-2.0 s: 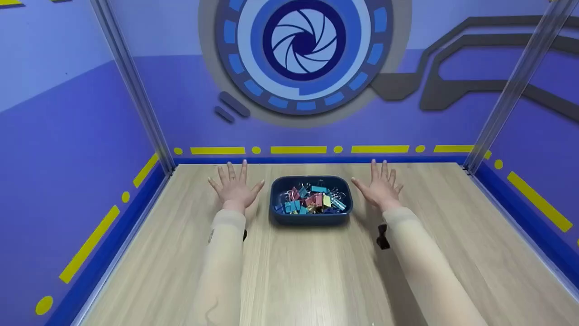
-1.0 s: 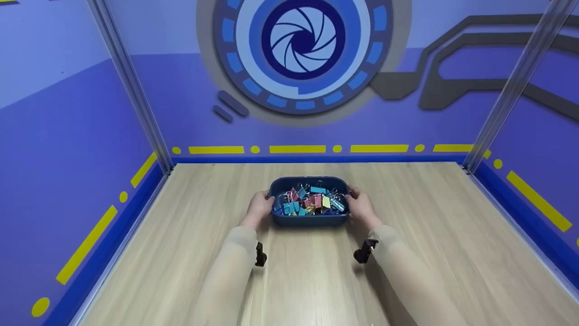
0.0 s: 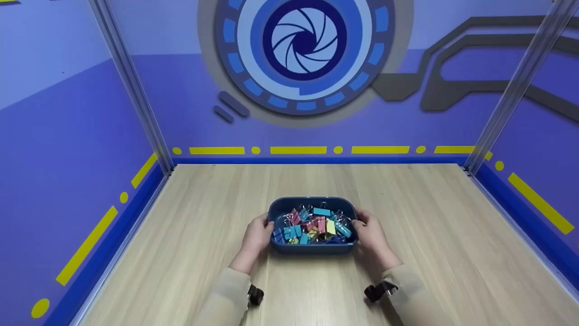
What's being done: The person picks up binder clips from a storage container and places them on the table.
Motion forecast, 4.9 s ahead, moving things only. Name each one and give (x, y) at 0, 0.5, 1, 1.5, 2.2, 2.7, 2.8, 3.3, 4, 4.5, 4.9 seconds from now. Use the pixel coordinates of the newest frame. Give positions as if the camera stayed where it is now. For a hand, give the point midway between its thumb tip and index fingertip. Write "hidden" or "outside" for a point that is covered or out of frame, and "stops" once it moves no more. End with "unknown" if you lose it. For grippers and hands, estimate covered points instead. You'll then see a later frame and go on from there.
large yellow binder clip: (331, 227) (331, 227) (331, 227) (331, 227) (331, 227) (331, 227) (331, 227) (331, 227) (325, 215) (322, 222) (325, 225)
right hand: (357, 217) (358, 222) (357, 223) (358, 222) (359, 220) (352, 219) (348, 225) (345, 233) (340, 223) (336, 232) (336, 233)

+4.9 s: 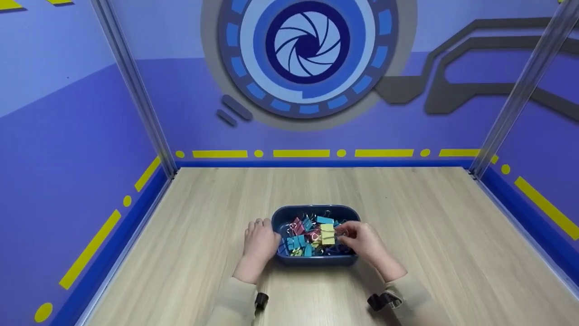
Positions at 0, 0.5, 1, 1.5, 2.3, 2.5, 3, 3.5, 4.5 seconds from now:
large yellow binder clip: (327, 235) (326, 230) (329, 226) (341, 215) (375, 205) (375, 209) (373, 216) stops
right hand: (340, 237) (337, 232) (340, 229) (353, 219) (386, 209) (386, 210) (382, 216) (379, 216) (369, 204)

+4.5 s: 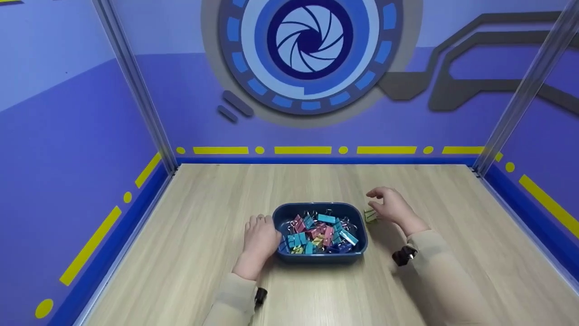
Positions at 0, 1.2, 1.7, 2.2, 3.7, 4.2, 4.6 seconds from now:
teal binder clip: (309, 248) (309, 248) (309, 248) (306, 244) (347, 204) (387, 200) (398, 210)
right hand: (371, 202) (308, 243) (309, 249) (310, 242) (358, 205) (398, 200) (408, 210)

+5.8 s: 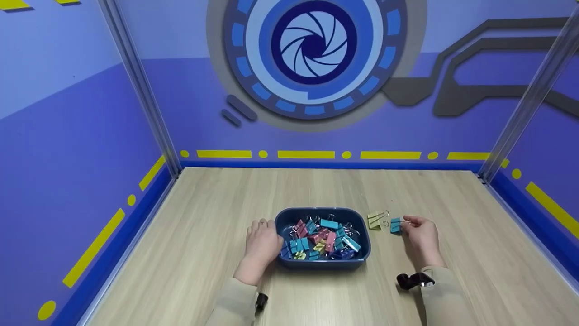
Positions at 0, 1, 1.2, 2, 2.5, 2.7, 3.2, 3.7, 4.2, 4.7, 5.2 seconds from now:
teal binder clip: (352, 244) (352, 244) (352, 244) (352, 243) (351, 242) (351, 243) (348, 235) (352, 224) (375, 214) (404, 211) (420, 222)
right hand: (406, 224) (386, 210) (370, 220) (348, 249) (351, 239) (354, 237) (356, 228) (362, 217) (386, 209) (416, 207) (432, 220)

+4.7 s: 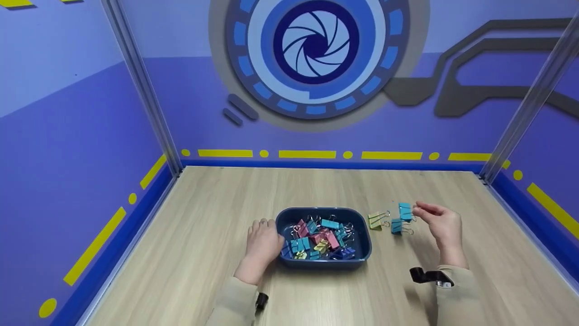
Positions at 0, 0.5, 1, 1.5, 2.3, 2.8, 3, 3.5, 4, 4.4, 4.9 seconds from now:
teal binder clip: (405, 211) (421, 222) (421, 229) stops
right hand: (417, 208) (433, 220) (431, 224) (431, 221) (389, 207) (346, 226) (331, 238) (325, 240) (326, 242) (336, 240) (340, 237)

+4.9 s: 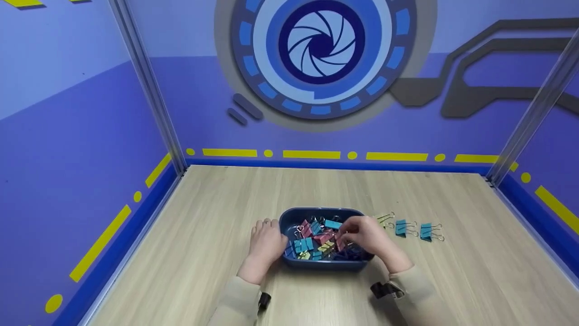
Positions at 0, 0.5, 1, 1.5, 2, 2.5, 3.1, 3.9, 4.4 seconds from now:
pink binder clip: (341, 241) (346, 241) (343, 240) (346, 231) (371, 217) (422, 215) (455, 234) (453, 239) (451, 239)
right hand: (343, 238) (357, 240) (354, 237) (357, 229) (383, 218) (433, 216) (468, 235) (467, 237) (438, 212)

